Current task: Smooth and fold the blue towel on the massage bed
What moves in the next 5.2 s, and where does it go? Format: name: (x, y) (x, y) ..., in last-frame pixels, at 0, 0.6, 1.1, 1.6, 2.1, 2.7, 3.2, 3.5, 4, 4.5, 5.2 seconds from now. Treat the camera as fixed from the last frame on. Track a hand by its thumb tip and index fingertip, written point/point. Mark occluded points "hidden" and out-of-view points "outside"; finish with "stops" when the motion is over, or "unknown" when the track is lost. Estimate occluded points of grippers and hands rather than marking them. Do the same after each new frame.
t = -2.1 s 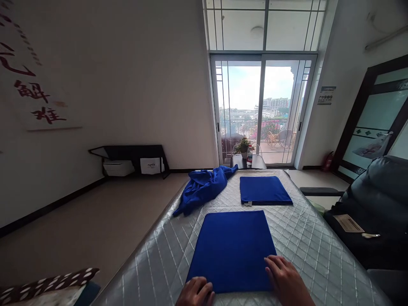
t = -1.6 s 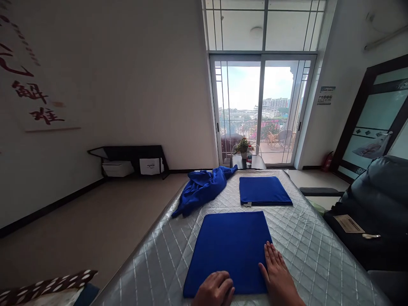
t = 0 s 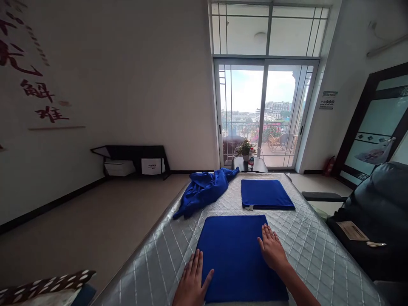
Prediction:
left hand: (211, 271)/(201, 253) (243, 259)/(236, 240) (250, 242)/(246, 228) (214, 236)/(205, 226) (215, 236)/(206, 226) (216, 234)/(210, 224) (265, 224)/(264, 217) (261, 225)/(258, 218) (223, 224)/(219, 215) (218, 223)/(211, 216) (217, 223)/(211, 216)
right hand: (260, 239)/(263, 228) (261, 241)/(264, 229) (262, 241)/(264, 229) (261, 241)/(264, 229) (258, 225)/(260, 216) (259, 226)/(262, 217) (263, 229)/(262, 218) (261, 227)/(262, 217) stops

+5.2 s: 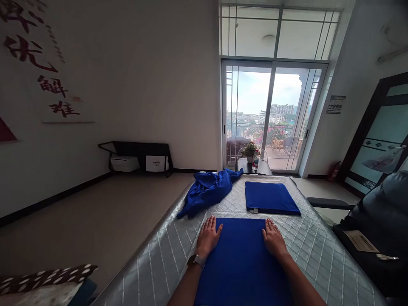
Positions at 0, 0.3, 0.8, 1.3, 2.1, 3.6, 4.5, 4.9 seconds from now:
left hand: (221, 225)/(215, 217) (221, 225)/(215, 217) (221, 226)/(215, 217) (222, 227)/(215, 218) (269, 231)/(267, 222) (225, 225)/(220, 216) (225, 224)/(219, 215) (260, 241)/(259, 231)

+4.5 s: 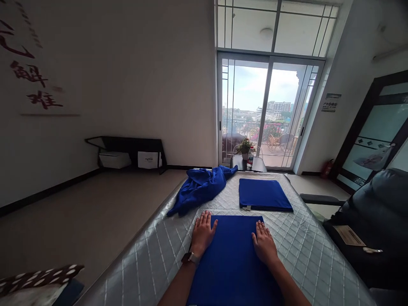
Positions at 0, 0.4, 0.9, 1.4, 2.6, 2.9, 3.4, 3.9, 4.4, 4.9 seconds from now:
left hand: (216, 221)/(211, 213) (252, 238)/(251, 228) (233, 236)/(230, 223) (213, 233)/(207, 221) (214, 233)/(208, 222) (235, 240)/(230, 225) (246, 248)/(243, 232) (211, 242)/(205, 229) stops
right hand: (253, 234)/(257, 223) (255, 236)/(257, 224) (254, 235)/(257, 224) (253, 234)/(257, 223) (255, 244)/(259, 232) (256, 244)/(260, 232) (256, 245)/(260, 232) (256, 244)/(259, 231) (255, 246)/(259, 233) (255, 256)/(260, 241)

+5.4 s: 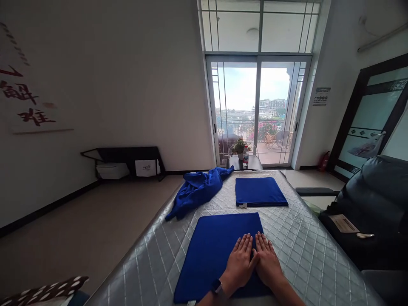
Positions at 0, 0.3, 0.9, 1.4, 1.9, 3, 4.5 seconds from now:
left hand: (256, 255)/(255, 238) (224, 257)/(221, 239) (207, 260)/(201, 242) (241, 273)/(238, 248) (233, 280)/(230, 254) (205, 283)/(197, 260) (208, 239)/(201, 228)
right hand: (256, 252)/(255, 237) (255, 250)/(256, 235) (253, 257)/(255, 242) (254, 269)/(257, 251) (255, 269)/(258, 251) (250, 247)/(254, 233) (253, 240)/(256, 228)

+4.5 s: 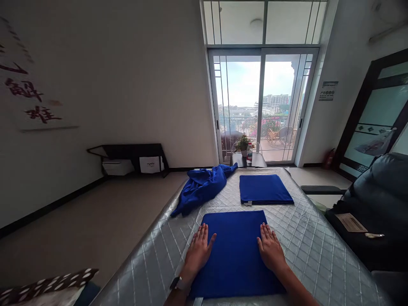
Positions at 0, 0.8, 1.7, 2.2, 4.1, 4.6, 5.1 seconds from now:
left hand: (213, 237)/(206, 225) (214, 237)/(207, 226) (263, 225)/(258, 215) (217, 224)/(216, 216) (214, 222)/(207, 215) (214, 223)/(207, 215) (254, 222)/(250, 213)
right hand: (259, 238)/(261, 226) (255, 221)/(258, 212) (259, 224)/(258, 213) (257, 222)/(259, 212) (265, 215)/(264, 202) (254, 221)/(257, 212) (257, 223)/(257, 212)

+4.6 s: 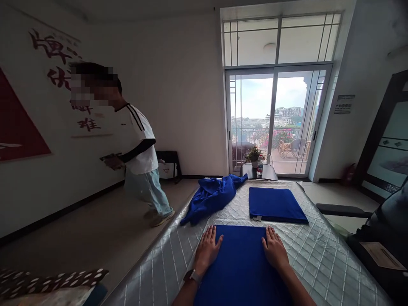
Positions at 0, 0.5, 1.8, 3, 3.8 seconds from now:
left hand: (222, 237)/(215, 227) (263, 241)/(260, 230) (224, 237)/(217, 227) (219, 253)/(214, 238) (248, 267)/(244, 247)
right hand: (263, 240)/(267, 229) (267, 243)/(267, 230) (265, 249)/(269, 237) (267, 249)/(269, 236) (265, 280)/(269, 261)

